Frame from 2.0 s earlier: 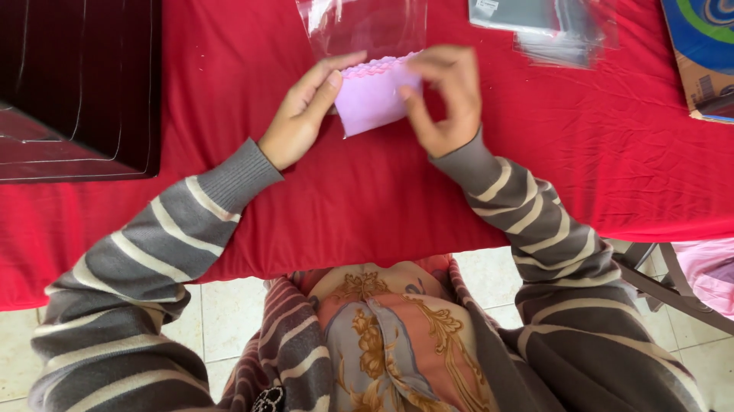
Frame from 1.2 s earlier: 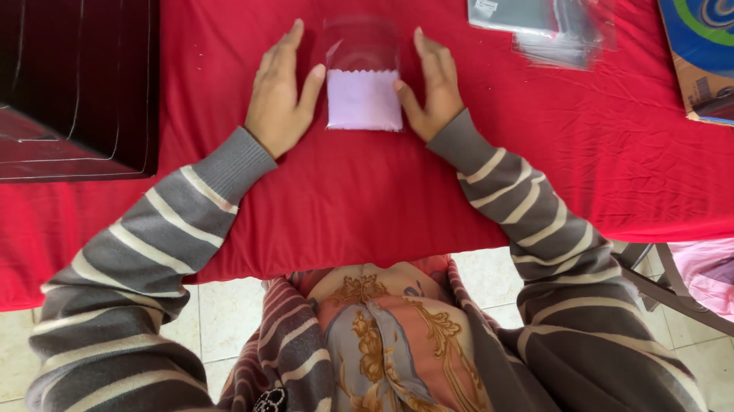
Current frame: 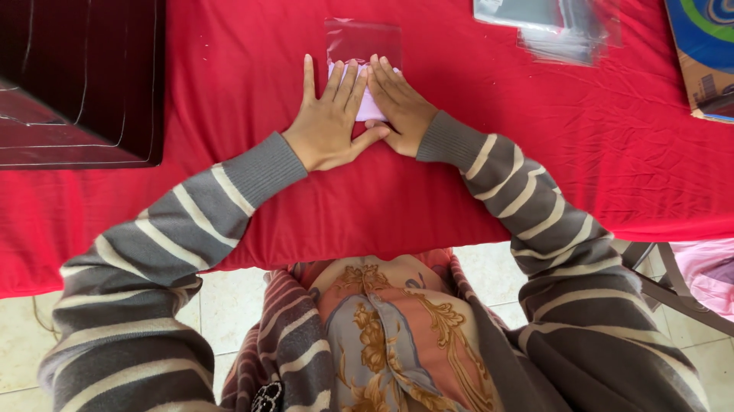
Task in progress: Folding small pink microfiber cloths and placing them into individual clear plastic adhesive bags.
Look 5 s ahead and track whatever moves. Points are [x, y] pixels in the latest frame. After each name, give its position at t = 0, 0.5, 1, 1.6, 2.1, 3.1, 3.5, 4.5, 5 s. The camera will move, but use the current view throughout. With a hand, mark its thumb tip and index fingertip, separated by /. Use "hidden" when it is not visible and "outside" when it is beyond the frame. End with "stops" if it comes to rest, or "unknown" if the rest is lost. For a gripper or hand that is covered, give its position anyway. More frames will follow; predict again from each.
clear plastic bag with folded pink cloth: [362, 92] [369, 86] [364, 83] [365, 85] [373, 84] [376, 58] [377, 59] [375, 68] [376, 77]
left hand: [388, 129]/[366, 68] [359, 76]/[352, 71] [341, 59]/[339, 71] [336, 68]/[330, 67] [333, 61]/[308, 55] [347, 84]/[334, 54] [343, 56]/[344, 32] [336, 49]/[329, 52] [332, 62]/[326, 75]
right hand: [364, 123]/[367, 70] [395, 83]/[371, 71] [426, 51]/[401, 64] [428, 49]/[406, 68] [434, 46]/[414, 60] [418, 63]/[435, 30] [433, 60]/[425, 40] [422, 56]/[425, 58] [428, 68]/[425, 80]

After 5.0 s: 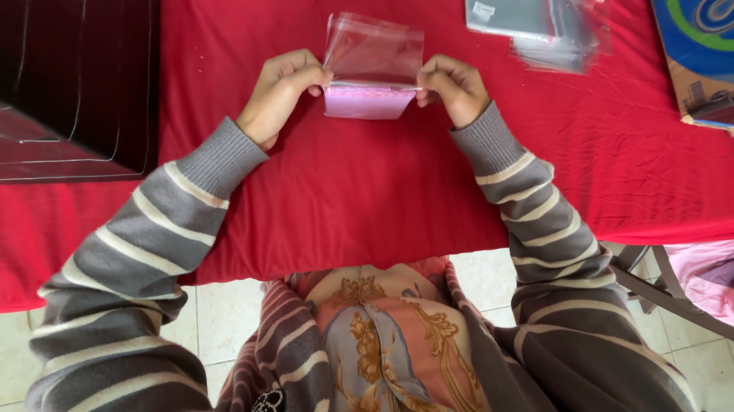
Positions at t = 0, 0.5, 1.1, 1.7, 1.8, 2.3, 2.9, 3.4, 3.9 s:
clear plastic bag with folded pink cloth: [370, 87] [370, 90] [369, 94] [367, 100] [369, 101] [361, 113] [359, 117] [369, 113] [358, 115]
left hand: [326, 73]/[321, 86] [332, 66]/[328, 75] [329, 77]/[330, 87] [349, 103]/[346, 67] [346, 102]/[346, 73] [340, 97]/[324, 71] [332, 92]/[322, 69] [368, 123]/[357, 86] [381, 147]/[358, 83]
right hand: [422, 77]/[419, 89] [422, 82]/[422, 93] [397, 93]/[408, 58] [385, 102]/[384, 81] [387, 101]/[386, 78] [387, 101]/[393, 70] [381, 102]/[390, 73] [387, 95]/[390, 71] [350, 136]/[355, 85]

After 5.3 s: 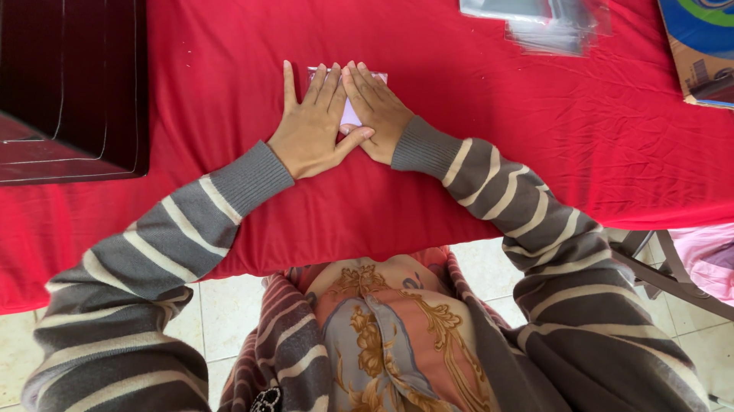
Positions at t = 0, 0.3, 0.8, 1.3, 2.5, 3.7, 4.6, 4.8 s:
clear plastic bag with folded pink cloth: [349, 108] [354, 102] [357, 102] [357, 80] [353, 84] [338, 98] stops
left hand: [372, 132]/[348, 71] [355, 99]/[346, 74] [334, 107]/[316, 71] [331, 76]/[313, 49] [325, 89]/[304, 57] [313, 95]/[289, 67] [357, 131]/[332, 67] [354, 126]/[333, 68]
right hand: [340, 126]/[345, 75] [365, 108]/[357, 68] [382, 93]/[380, 48] [383, 81]/[387, 34] [387, 78]/[399, 37] [372, 94]/[368, 82] [354, 124]/[350, 77] [355, 118]/[349, 75]

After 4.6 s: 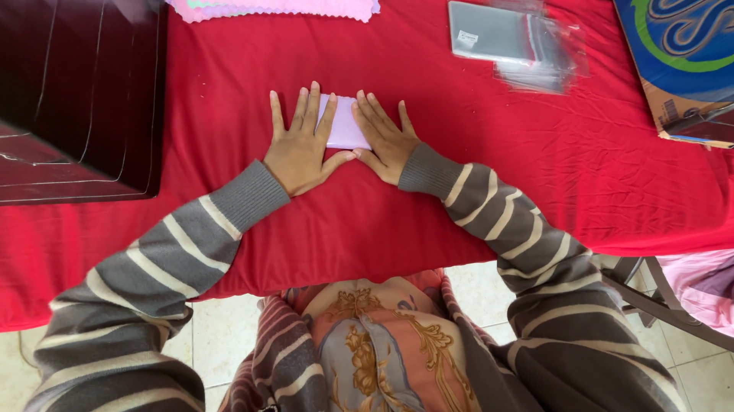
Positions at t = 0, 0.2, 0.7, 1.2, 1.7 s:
left hand: [357, 157]/[336, 98] [354, 152]/[336, 99] [328, 133]/[306, 103] [338, 121]/[315, 84] [333, 140]/[325, 110]
right hand: [354, 150]/[351, 108] [356, 144]/[350, 105] [372, 125]/[371, 93] [383, 112]/[392, 72] [380, 117]/[396, 113]

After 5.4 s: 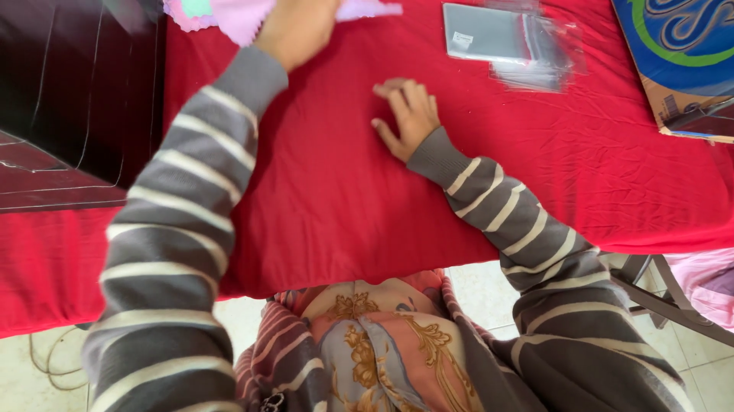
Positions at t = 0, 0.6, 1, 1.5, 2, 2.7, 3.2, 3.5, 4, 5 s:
pink scalloped microfiber cloth: [258, 14] [332, 71] [333, 106] [335, 131] stops
left hand: [338, 17]/[345, 13] [285, 89]/[298, 83] [262, 146]/[261, 139] [275, 163]/[251, 170] [337, 122]/[325, 84] [304, 121]/[280, 83] [339, 110]/[323, 71] [417, 128]/[409, 85] [370, 120]/[364, 80] [368, 139]/[347, 91]
right hand: [375, 123]/[376, 92] [412, 94]/[404, 92] [420, 131]/[417, 134] [412, 159]/[420, 164] [333, 133]/[328, 92] [391, 106]/[396, 71] [406, 101]/[401, 69] [406, 104]/[403, 75] [408, 111]/[408, 81] [366, 141]/[359, 104]

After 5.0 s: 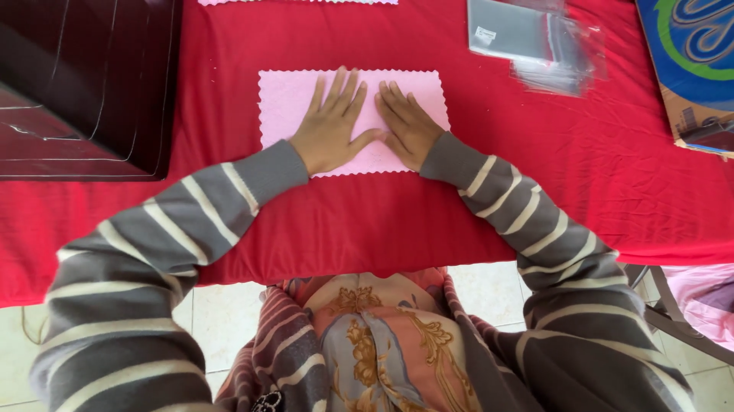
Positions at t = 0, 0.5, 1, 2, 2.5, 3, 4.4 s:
left hand: [384, 132]/[365, 82] [303, 128]/[282, 76] [356, 135]/[351, 86] [357, 145]/[348, 94] [330, 145]/[314, 92] [296, 145]/[277, 93] [311, 106]/[274, 63]
right hand: [381, 134]/[377, 96] [387, 136]/[380, 99] [344, 164]/[338, 118] [410, 99]/[419, 66] [391, 145]/[393, 100] [431, 149]/[436, 105] [423, 93]/[430, 61]

